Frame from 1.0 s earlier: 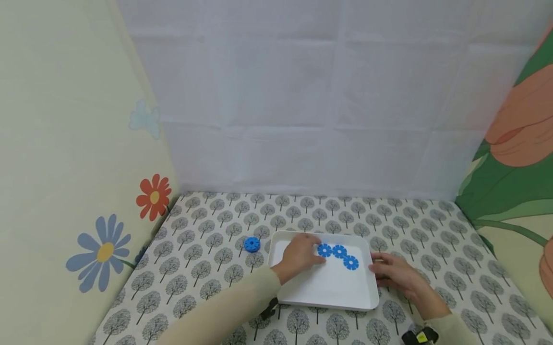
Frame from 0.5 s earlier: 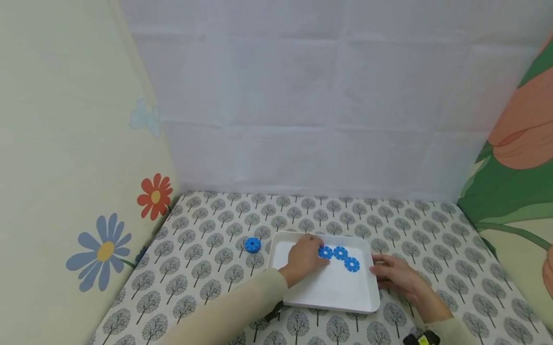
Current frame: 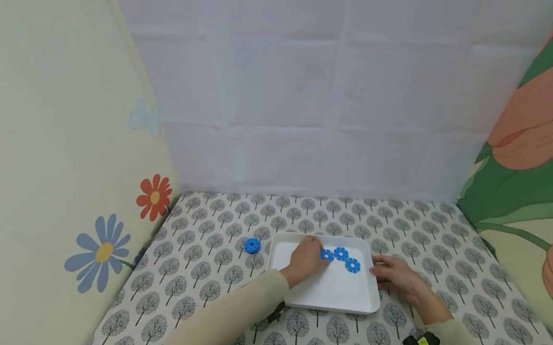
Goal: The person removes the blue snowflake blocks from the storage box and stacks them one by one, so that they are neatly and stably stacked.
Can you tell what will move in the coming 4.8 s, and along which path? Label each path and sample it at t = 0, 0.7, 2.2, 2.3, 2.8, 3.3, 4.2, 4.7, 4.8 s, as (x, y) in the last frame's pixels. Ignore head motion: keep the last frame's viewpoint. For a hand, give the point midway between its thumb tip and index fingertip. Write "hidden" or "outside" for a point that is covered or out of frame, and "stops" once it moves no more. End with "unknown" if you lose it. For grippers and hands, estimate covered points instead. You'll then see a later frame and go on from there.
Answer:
blue snowflake block: (327, 255) (328, 257) (328, 257) (329, 257) (324, 258) (312, 252) (271, 240) (253, 239) (250, 240)
left hand: (307, 256) (309, 259) (310, 258) (310, 258) (308, 260) (296, 252) (256, 239) (237, 237) (235, 237)

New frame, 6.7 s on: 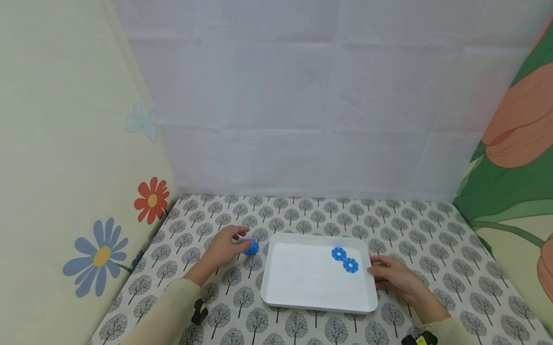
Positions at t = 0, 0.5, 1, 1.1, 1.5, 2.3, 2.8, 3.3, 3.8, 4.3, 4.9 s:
left hand: (234, 234) (261, 230) (294, 233) (299, 234) (319, 240) (333, 252) (333, 259) (332, 261) stops

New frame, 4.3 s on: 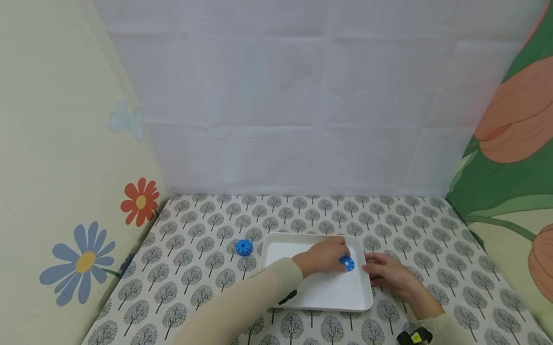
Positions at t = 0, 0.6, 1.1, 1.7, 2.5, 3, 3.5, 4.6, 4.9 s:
blue snowflake block: (347, 264) (348, 264) (348, 257) (327, 248) (280, 241) (252, 240) (237, 241) (242, 244) (243, 244)
left hand: (329, 262) (327, 264) (330, 259) (310, 249) (265, 240) (238, 240) (222, 239) (228, 243) (228, 243)

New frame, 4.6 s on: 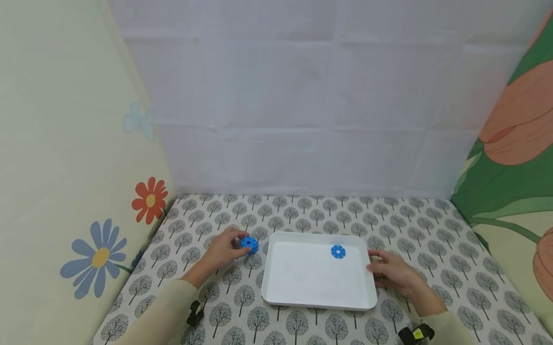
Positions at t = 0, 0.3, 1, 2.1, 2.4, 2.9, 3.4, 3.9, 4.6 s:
left hand: (234, 241) (234, 242) (249, 227) (311, 246) (315, 250) (318, 252) (321, 254) stops

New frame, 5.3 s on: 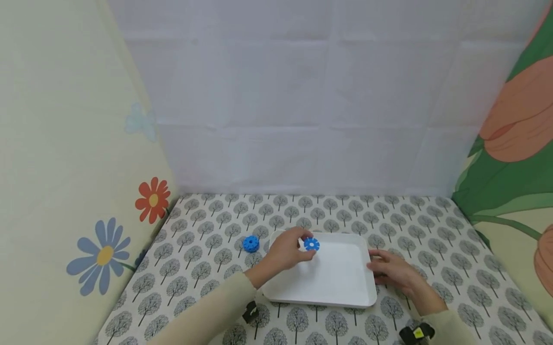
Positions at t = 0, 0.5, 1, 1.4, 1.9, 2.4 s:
blue snowflake block: (311, 244) (284, 235) (261, 232) (252, 235) (251, 238) (250, 240)
left hand: (296, 244) (270, 236) (246, 232) (238, 232) (237, 237) (236, 240)

